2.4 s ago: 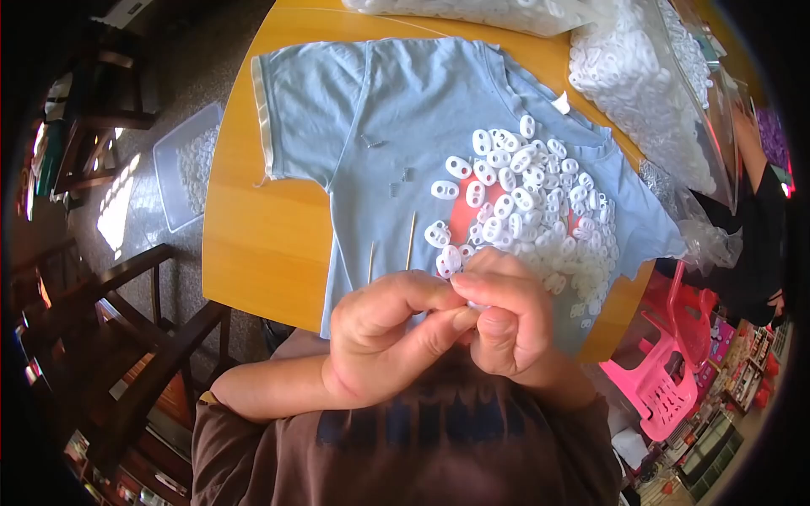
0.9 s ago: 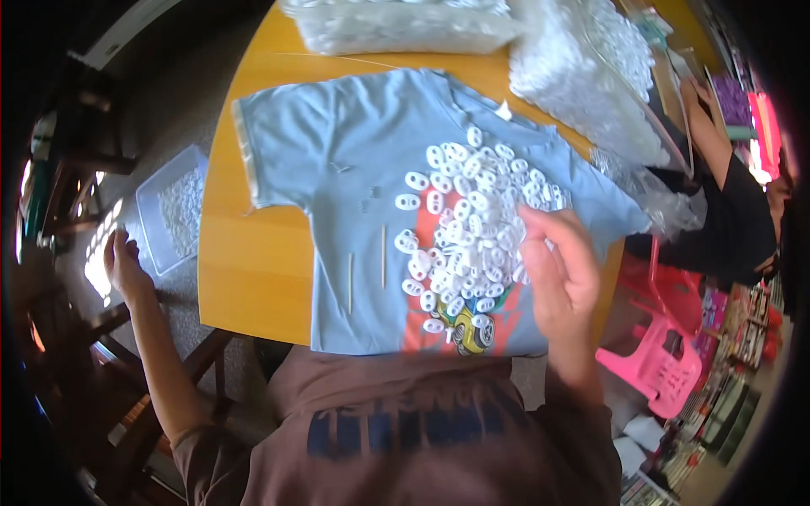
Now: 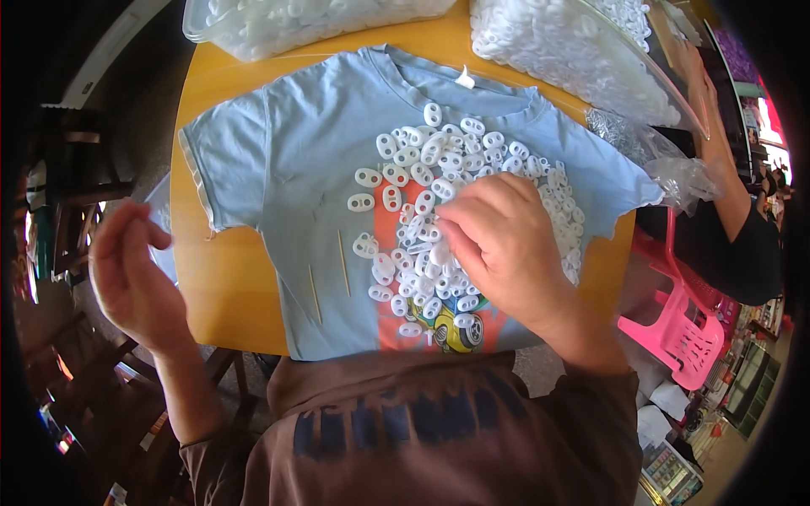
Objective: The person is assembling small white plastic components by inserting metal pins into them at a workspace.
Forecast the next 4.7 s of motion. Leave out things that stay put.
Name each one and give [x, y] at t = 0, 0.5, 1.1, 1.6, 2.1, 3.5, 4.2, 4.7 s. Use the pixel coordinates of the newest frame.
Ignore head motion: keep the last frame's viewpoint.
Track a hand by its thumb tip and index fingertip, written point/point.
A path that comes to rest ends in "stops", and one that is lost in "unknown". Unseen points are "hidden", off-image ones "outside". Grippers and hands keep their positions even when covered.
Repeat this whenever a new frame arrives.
small white plastic insert: hidden hidden hidden [303, 289] [273, 268] [295, 276] [307, 273] [293, 265]
small metal spring: [318, 201] [318, 201] [318, 201] [318, 201] hidden [300, 276] [307, 275] [299, 267]
left hand: [134, 226]/[130, 203] [376, 256]/[400, 218] [399, 273]/[413, 250] [298, 298]/[289, 291] [265, 280]/[261, 255] [289, 291]/[290, 261] [306, 289]/[300, 267] [288, 283]/[288, 254]
right hand: [449, 227]/[452, 215] [456, 226]/[452, 212] [468, 207]/[460, 191] [359, 243]/[325, 217] [329, 215]/[335, 216] [316, 279]/[312, 264] [326, 274]/[310, 268] [311, 270]/[298, 252]

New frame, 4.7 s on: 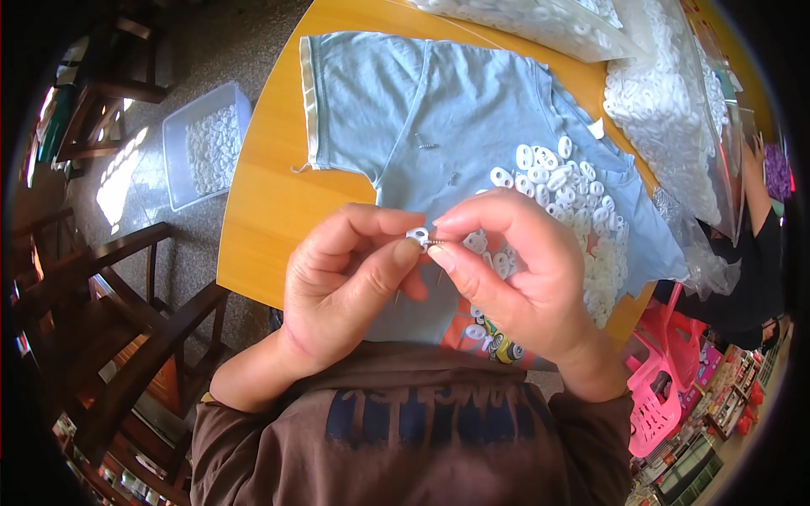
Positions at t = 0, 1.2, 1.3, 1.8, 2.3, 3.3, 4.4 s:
small white plastic insert: [418, 237] [403, 237] [405, 239] [399, 228] [429, 244] [456, 266] [459, 269]
small metal spring: [432, 243] [416, 242] [417, 245] [411, 233] [444, 253] [471, 269] hidden
white oval two-hole shell: [524, 157] [524, 157] [524, 157] [525, 164] [524, 230] [487, 257] [483, 267]
left hand: [405, 255]/[415, 223] [393, 247]/[396, 221] [396, 247]/[399, 222] [390, 239]/[396, 213] [415, 261]/[424, 226] [448, 278]/[457, 257] [451, 282]/[456, 255]
right hand: [446, 251]/[448, 228] [539, 163]/[546, 142] [527, 166]/[531, 147] [532, 172]/[532, 158] [516, 249]/[534, 229] [490, 275]/[500, 256] [487, 285]/[496, 264]

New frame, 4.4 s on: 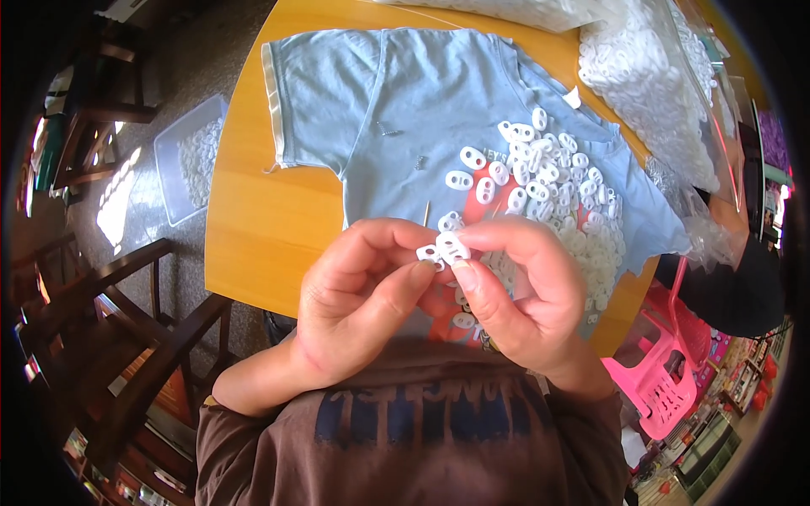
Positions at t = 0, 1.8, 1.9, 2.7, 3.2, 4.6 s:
small white plastic insert: [429, 254] [436, 297] [438, 301] [439, 308] [441, 308] hidden
white oval two-hole shell: [452, 249] [446, 286] [447, 290] [444, 296] [443, 299] hidden
left hand: [421, 268]/[425, 240] [434, 311]/[428, 265] [436, 315]/[427, 269] [434, 327]/[413, 286] [438, 324]/[419, 292] [116, 217]/[103, 204]
right hand: [460, 268]/[464, 245] [454, 297]/[449, 269] [453, 301]/[449, 270] [452, 309]/[437, 272] [449, 299]/[436, 282] [390, 331]/[375, 317]

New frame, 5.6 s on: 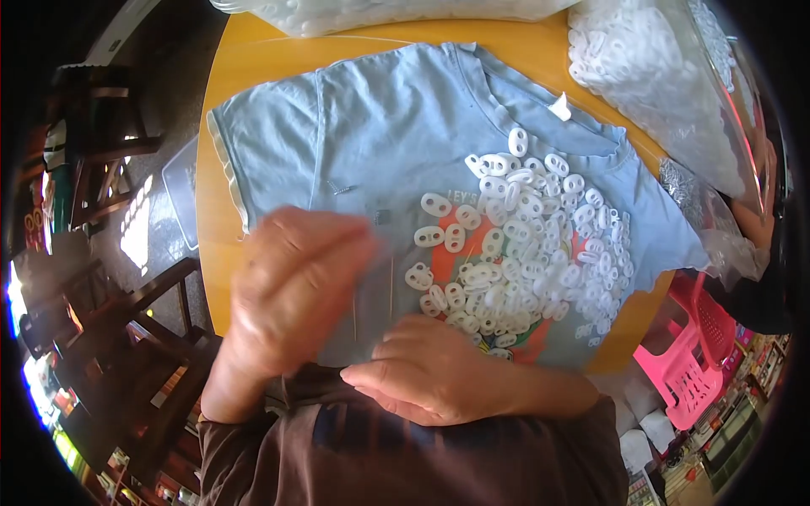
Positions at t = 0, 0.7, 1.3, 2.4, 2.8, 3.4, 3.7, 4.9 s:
left hand: [345, 276]/[365, 239] [318, 242]/[330, 197] [326, 229]/[341, 181] [353, 264]/[370, 225] [356, 265]/[369, 224] [352, 230]/[358, 224] [350, 229]/[352, 224] [373, 353]/[378, 353]
right hand: [372, 390]/[356, 375] [371, 383]/[349, 367] [367, 380]/[359, 367] [364, 375]/[369, 369] [364, 374]/[373, 370] [368, 382]/[370, 375] [370, 387]/[360, 375] [402, 369]/[393, 365]

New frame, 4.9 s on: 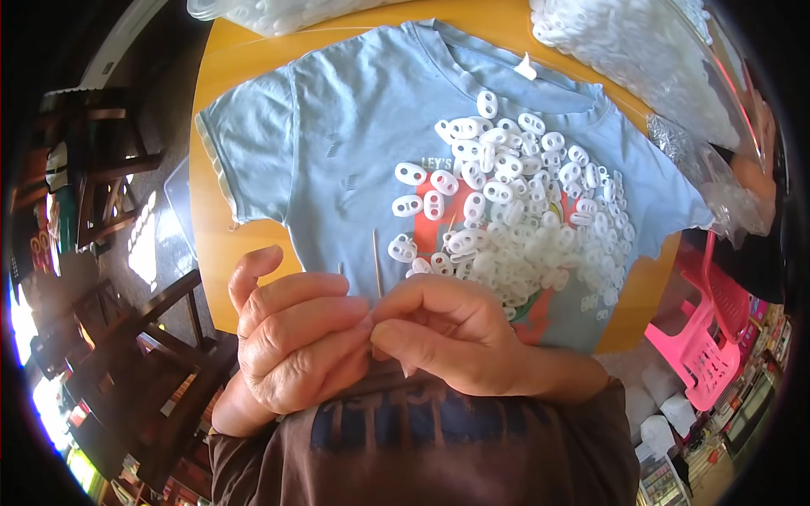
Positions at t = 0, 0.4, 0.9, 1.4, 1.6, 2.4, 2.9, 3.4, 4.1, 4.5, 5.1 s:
small white plastic insert: hidden hidden hidden hidden hidden hidden hidden hidden hidden [376, 269] [402, 287]
left hand: [358, 329]/[359, 324] [338, 288]/[340, 271] [357, 286]/[365, 268] [363, 282]/[370, 260] [376, 285]/[390, 261] [372, 288]/[393, 257] [408, 273]/[429, 245] [416, 264]/[451, 229] [425, 281]/[445, 260] [359, 279]/[358, 252] [390, 309]/[399, 271]
right hand: [384, 339]/[377, 337] [361, 410]/[361, 409] [369, 415]/[373, 419] [367, 411]/[375, 415] [367, 411]/[372, 415] [367, 415]/[371, 412] [369, 414]/[373, 410] [367, 412]/[369, 407] [368, 411]/[374, 411] [401, 348]/[391, 343] [428, 303]/[417, 291]

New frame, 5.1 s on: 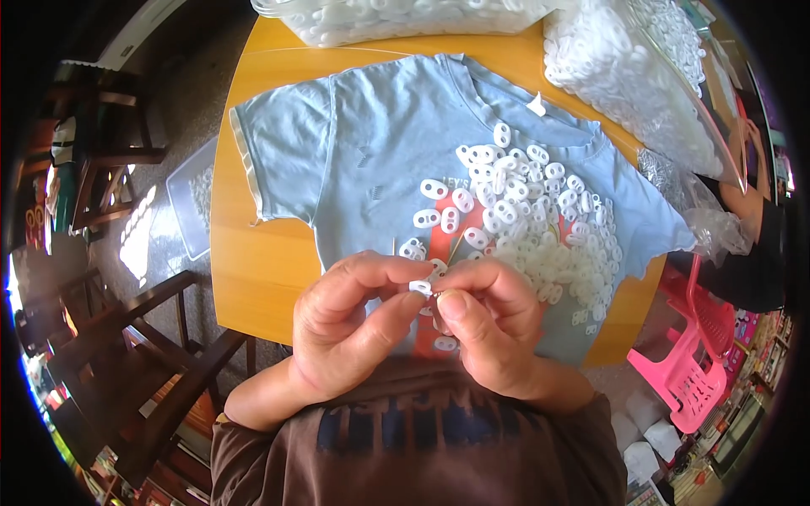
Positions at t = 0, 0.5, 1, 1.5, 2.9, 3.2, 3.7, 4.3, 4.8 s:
small metal spring: [435, 293] hidden hidden hidden [410, 296] [411, 300] [411, 294] [390, 294] [392, 291]
small white plastic insert: [420, 287] [417, 293] [411, 288] [400, 288] [398, 297] [399, 296] [400, 290] [374, 291] [374, 288]
left hand: [407, 308]/[419, 272] [404, 305]/[413, 275] [400, 303]/[409, 274] [391, 303]/[400, 273] [380, 302]/[391, 282] [389, 310]/[388, 288] [387, 304]/[386, 287] [364, 303]/[359, 282] [365, 300]/[358, 278]
right hand: [446, 300]/[438, 290] [433, 302]/[433, 294] [422, 301]/[427, 293] [412, 303]/[416, 294] [413, 298]/[418, 287] [414, 303]/[418, 294] [410, 302]/[416, 291] [487, 209]/[479, 177] [472, 215]/[478, 203]

